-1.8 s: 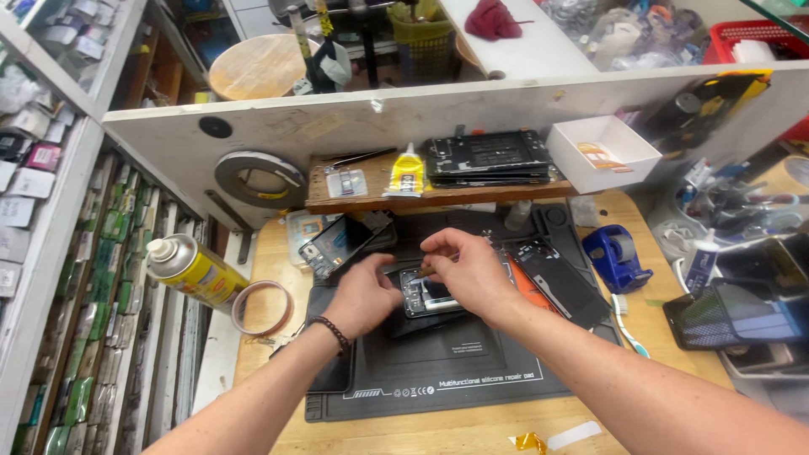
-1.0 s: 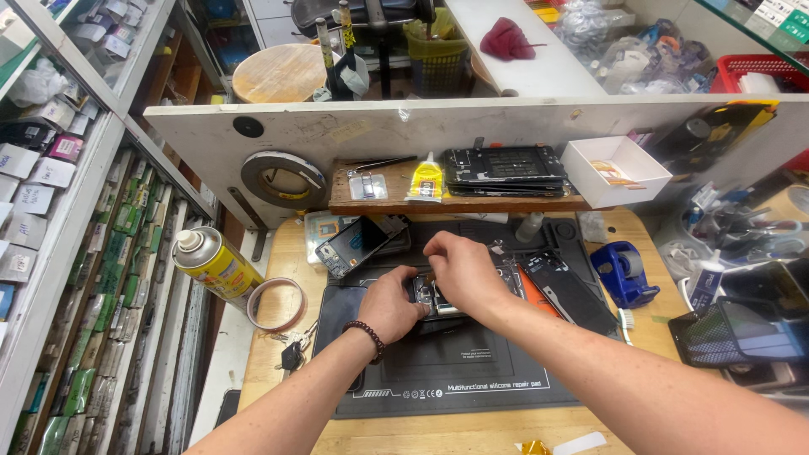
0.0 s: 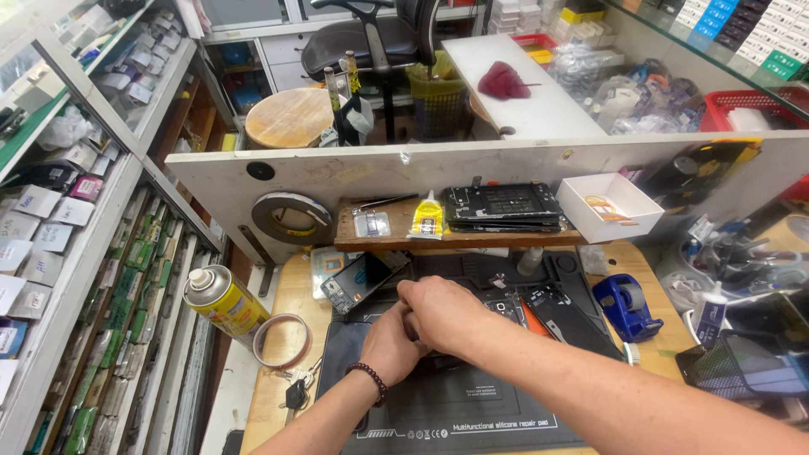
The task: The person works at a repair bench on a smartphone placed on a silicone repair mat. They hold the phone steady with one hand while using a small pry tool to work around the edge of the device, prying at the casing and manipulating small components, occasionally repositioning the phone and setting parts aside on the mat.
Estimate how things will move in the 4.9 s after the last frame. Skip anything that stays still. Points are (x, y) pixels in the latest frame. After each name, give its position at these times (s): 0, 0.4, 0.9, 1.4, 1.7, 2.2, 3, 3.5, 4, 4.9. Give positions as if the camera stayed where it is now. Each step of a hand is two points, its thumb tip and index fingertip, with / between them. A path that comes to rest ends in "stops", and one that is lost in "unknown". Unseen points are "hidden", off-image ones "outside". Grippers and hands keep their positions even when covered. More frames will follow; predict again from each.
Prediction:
small brass-coloured screwdriver tool: hidden hidden hidden (441, 295) (488, 305) (499, 309) (446, 298) (444, 300) (446, 298) hidden
left hand: (431, 346)/(417, 320) (418, 328)/(414, 317) (416, 323)/(412, 319) (418, 318)/(414, 320) (415, 291)/(412, 296) (424, 268)/(427, 269) (439, 347)/(416, 294) (443, 357)/(425, 307) stops
right hand: (417, 317)/(413, 305) (415, 323)/(413, 307) (407, 312)/(396, 304) (450, 285)/(434, 278) (490, 288)/(481, 282) (503, 292)/(494, 288) (451, 284)/(442, 276) (454, 281)/(445, 273) (451, 278)/(443, 274) (432, 294)/(425, 282)

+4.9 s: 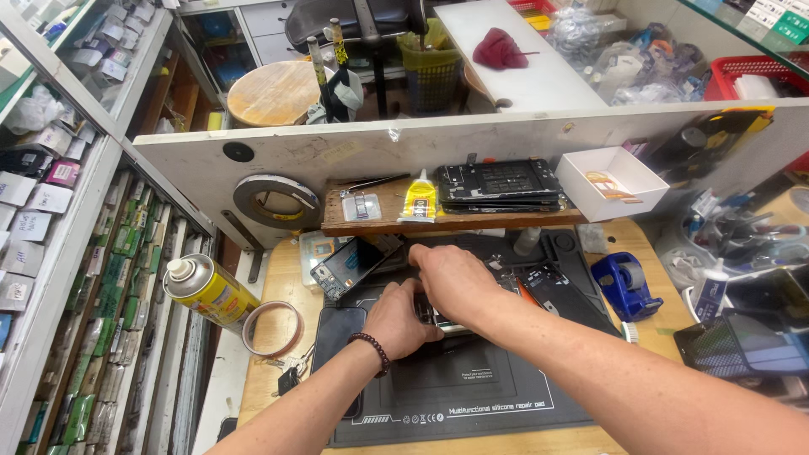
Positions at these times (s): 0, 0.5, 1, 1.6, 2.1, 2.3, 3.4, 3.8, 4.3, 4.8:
small brass-coloured screwdriver tool: hidden hidden hidden hidden hidden (441, 276) (459, 312) (452, 313) (454, 314) (459, 320)
left hand: (440, 340)/(422, 295) (438, 313)/(422, 292) (427, 297)/(424, 288) (421, 302)/(422, 286) (426, 297)/(427, 290) (423, 297)/(425, 294) (402, 301)/(404, 291) (399, 309)/(394, 299) (404, 280)/(400, 283) (412, 256)/(416, 259)
right hand: (427, 276)/(420, 264) (413, 267)/(402, 265) (427, 267)/(408, 262) (421, 278)/(399, 268) (438, 270)/(421, 262) (451, 272)/(437, 261) (470, 297)/(466, 288) (462, 302)/(458, 292) (463, 301)/(460, 293) (468, 306)/(464, 298)

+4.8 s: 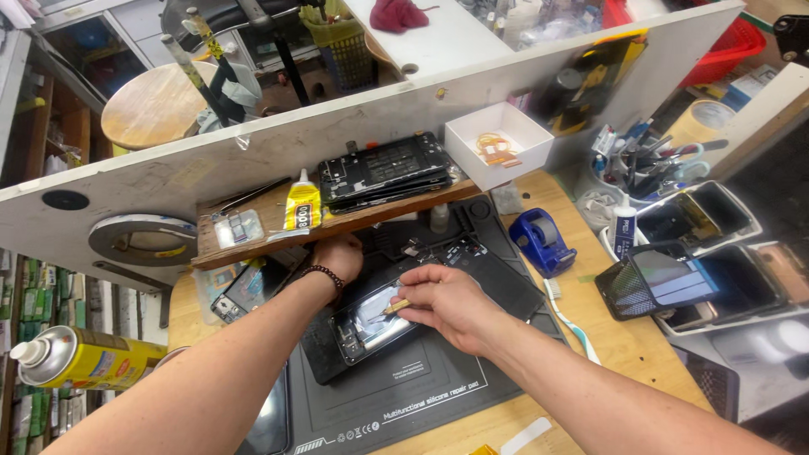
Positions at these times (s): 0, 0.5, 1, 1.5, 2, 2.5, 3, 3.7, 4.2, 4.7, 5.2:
small brass-coloured screwdriver tool: (399, 306) (399, 274) (376, 275) (373, 269) (374, 268) hidden hidden hidden hidden (366, 270) (410, 272)
opened smartphone with exposed internals: (386, 315) (386, 315) (389, 309) (390, 305) (391, 301) (389, 302) (390, 300) (392, 300) (390, 297) (396, 300) (390, 305)
left hand: (353, 246)/(359, 248) (340, 285)/(334, 274) (388, 339)/(354, 292) unknown
right hand: (406, 290)/(402, 282) (402, 259)/(400, 250) (373, 262)/(368, 257) (371, 255)/(366, 249) (371, 256)/(366, 247) (338, 274)/(354, 268) (353, 271)/(351, 261) (330, 271)/(319, 270) (342, 266)/(329, 264) (365, 260)/(358, 258) (415, 254)/(411, 248)

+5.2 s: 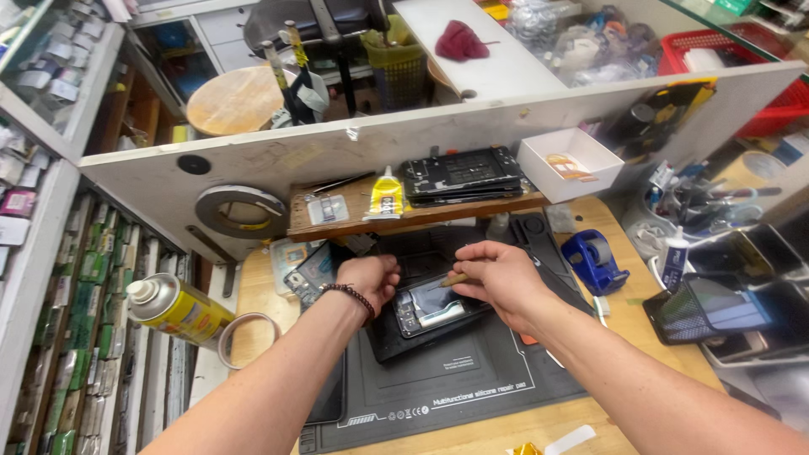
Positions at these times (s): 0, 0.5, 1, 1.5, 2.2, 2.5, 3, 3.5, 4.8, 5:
small brass-coloured screwdriver tool: (455, 279) (457, 279) (438, 290) (429, 292) hidden hidden hidden hidden (431, 289) (431, 293)
left hand: (394, 261)/(395, 262) (405, 242)/(403, 245) (389, 282)/(396, 279) (422, 334)/(400, 282) (423, 336)/(405, 285) (428, 334)/(405, 312) (408, 315)/(397, 295) (409, 319)/(406, 306) (407, 315)/(401, 309) (409, 324)/(396, 306)
right hand: (463, 262)/(458, 257) (463, 262)/(459, 256) (440, 274)/(434, 270) (429, 281)/(420, 277) (414, 286)/(402, 279) (408, 306)/(406, 295) (388, 305)/(384, 301) (400, 298)/(386, 287) (433, 278)/(423, 266) (435, 281)/(428, 269)

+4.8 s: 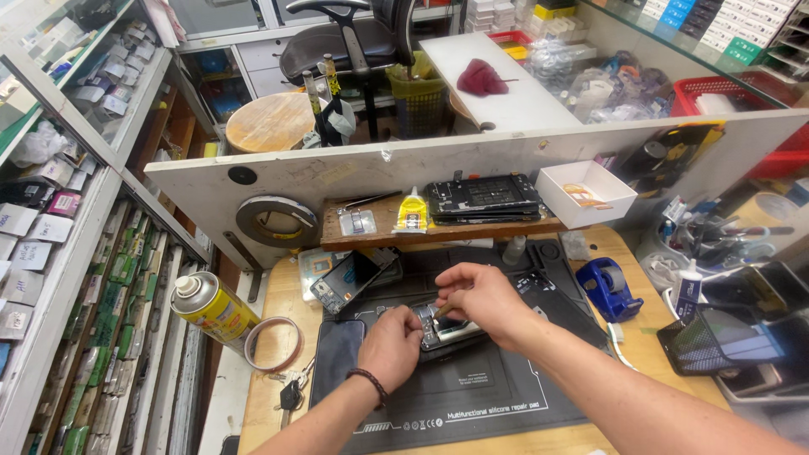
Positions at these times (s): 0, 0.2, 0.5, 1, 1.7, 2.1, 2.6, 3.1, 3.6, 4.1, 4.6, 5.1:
small brass-coloured screwdriver tool: (445, 308) (445, 313) (439, 316) (438, 314) (438, 314) (445, 305) (480, 304) (474, 307) (441, 308) hidden hidden hidden
left hand: (420, 334)/(414, 328) (421, 343)/(409, 325) (422, 344)/(410, 324) (423, 345)/(412, 325) (425, 346)/(414, 324) (419, 328)/(414, 329) (425, 263)/(424, 267) (419, 268)/(423, 265) (429, 352)/(412, 299) (435, 356)/(417, 306) stops
right hand: (447, 298)/(438, 286) (449, 301)/(443, 289) (439, 302)/(433, 295) (439, 300)/(431, 293) (438, 301)/(428, 293) (446, 293)/(440, 285) (487, 289)/(482, 282) (478, 289)/(474, 282) (443, 305)/(434, 297) (431, 301)/(418, 294) (424, 328)/(421, 306) (427, 341)/(416, 308)

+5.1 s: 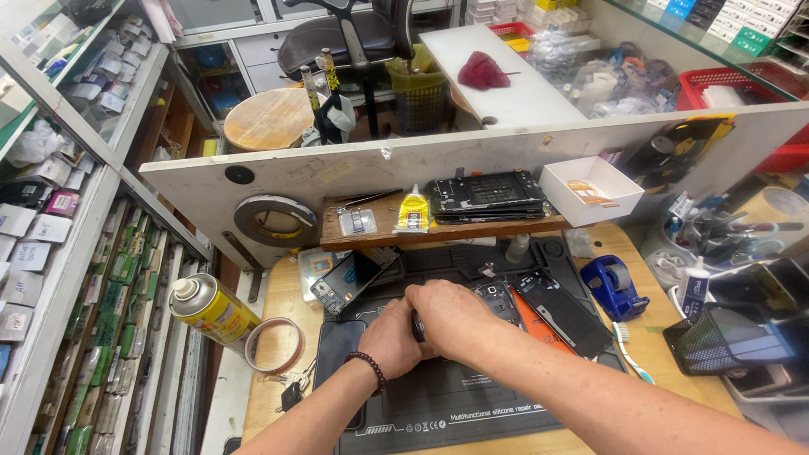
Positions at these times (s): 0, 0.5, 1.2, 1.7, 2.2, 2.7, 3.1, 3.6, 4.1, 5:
small brass-coloured screwdriver tool: hidden hidden (451, 304) (465, 319) (469, 320) (468, 318) (456, 311) (443, 326) hidden hidden
left hand: (441, 354)/(420, 307) (425, 330)/(420, 328) (424, 318)/(419, 321) (424, 272)/(427, 271) (421, 272)/(424, 264) (441, 355)/(415, 300) (432, 359)/(413, 298) (429, 358)/(413, 299) (429, 358)/(420, 308) (430, 359)/(419, 307)
right hand: (429, 340)/(418, 306) (416, 308)/(410, 304) (455, 297)/(443, 286) (470, 306)/(463, 298) (473, 305)/(467, 299) (472, 304)/(463, 297) (460, 297)/(450, 292) (446, 317)/(434, 314) (420, 321)/(422, 319) (423, 316)/(427, 316)

